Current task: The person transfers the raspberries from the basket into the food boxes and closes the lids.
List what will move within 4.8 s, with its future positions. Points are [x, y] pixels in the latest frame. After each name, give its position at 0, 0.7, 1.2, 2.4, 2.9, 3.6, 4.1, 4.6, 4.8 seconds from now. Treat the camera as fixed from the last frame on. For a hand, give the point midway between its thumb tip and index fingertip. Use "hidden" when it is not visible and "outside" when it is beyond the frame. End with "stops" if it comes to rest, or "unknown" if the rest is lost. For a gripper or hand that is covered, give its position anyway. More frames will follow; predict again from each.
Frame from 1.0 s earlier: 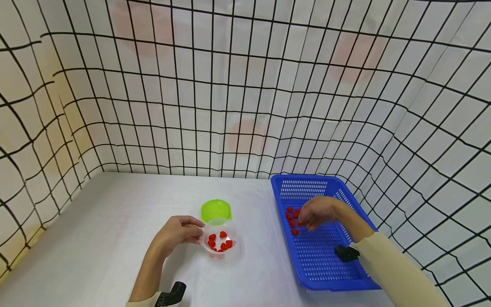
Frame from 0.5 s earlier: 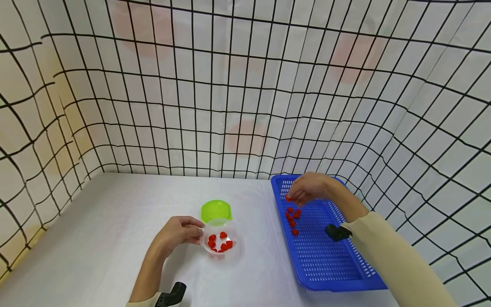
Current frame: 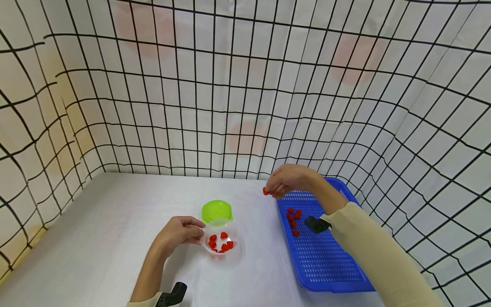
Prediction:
red raspberry: [265, 191] [240, 202] [227, 216] [211, 237] stops
right hand: [269, 189] [242, 201] [229, 215] [227, 221] [229, 219] [261, 193] [288, 193] [296, 214] [297, 220]

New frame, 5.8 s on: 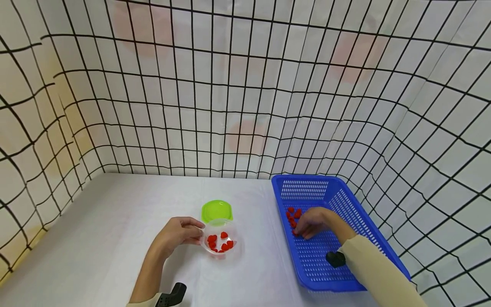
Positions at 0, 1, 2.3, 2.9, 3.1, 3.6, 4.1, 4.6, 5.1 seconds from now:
red raspberry: [295, 233] [295, 222] [265, 192] [239, 205] [229, 211] [216, 225] [216, 229] [216, 227] [218, 225]
right hand: [299, 231] [301, 220] [270, 192] [242, 204] [232, 211] [220, 223] [219, 228] [220, 227] [221, 225]

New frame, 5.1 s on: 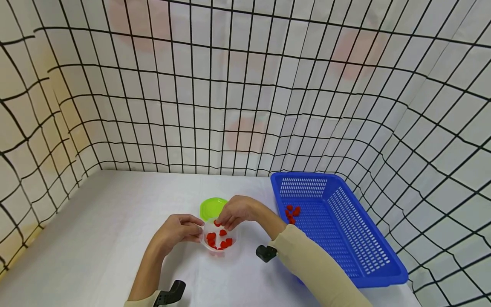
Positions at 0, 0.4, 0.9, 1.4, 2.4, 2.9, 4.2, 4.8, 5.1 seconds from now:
red raspberry: [292, 222] [292, 222] [292, 222] [292, 222] [292, 222] [292, 222] [294, 223] [296, 218] [296, 209]
right hand: [220, 223] [221, 221] [224, 219] [244, 201] [293, 197] [299, 211] [296, 220] [299, 214] [298, 205]

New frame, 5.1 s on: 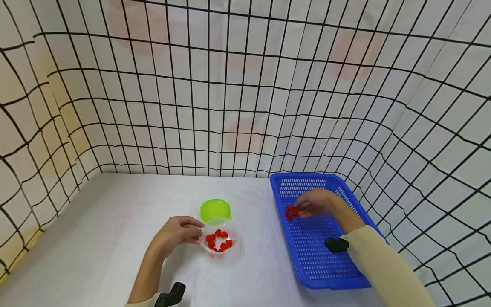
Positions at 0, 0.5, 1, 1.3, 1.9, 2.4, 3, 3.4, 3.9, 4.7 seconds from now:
red raspberry: [295, 210] [287, 195] [267, 198] [250, 204] [227, 222] [226, 229] [226, 229] [226, 229] [220, 240] [220, 240]
right hand: [297, 205] [290, 193] [270, 194] [254, 201] [230, 219] [228, 225] [228, 225] [229, 224] [230, 223] [259, 191]

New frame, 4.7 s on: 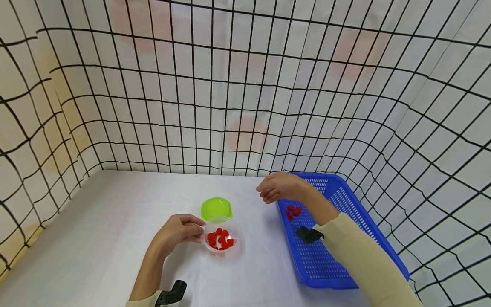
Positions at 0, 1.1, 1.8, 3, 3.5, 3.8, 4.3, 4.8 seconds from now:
right hand: [261, 190] [307, 197] [306, 203] [302, 207] [302, 208] [303, 206] [302, 204] [300, 196]

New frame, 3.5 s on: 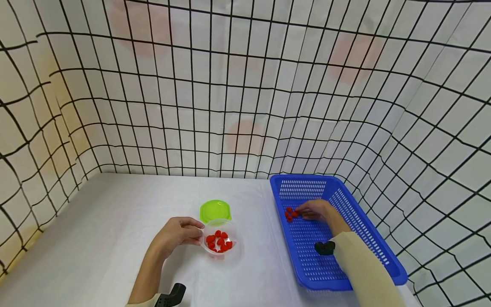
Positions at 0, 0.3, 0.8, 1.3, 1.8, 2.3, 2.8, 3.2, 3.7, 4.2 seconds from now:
red raspberry: [298, 211] [297, 211] [298, 209] [296, 201] [286, 186] [262, 184] [238, 206] [228, 221] [229, 228] [230, 227]
right hand: [300, 210] [302, 208] [301, 206] [299, 197] [288, 185] [264, 183] [239, 203] [230, 217] [231, 225] [231, 224]

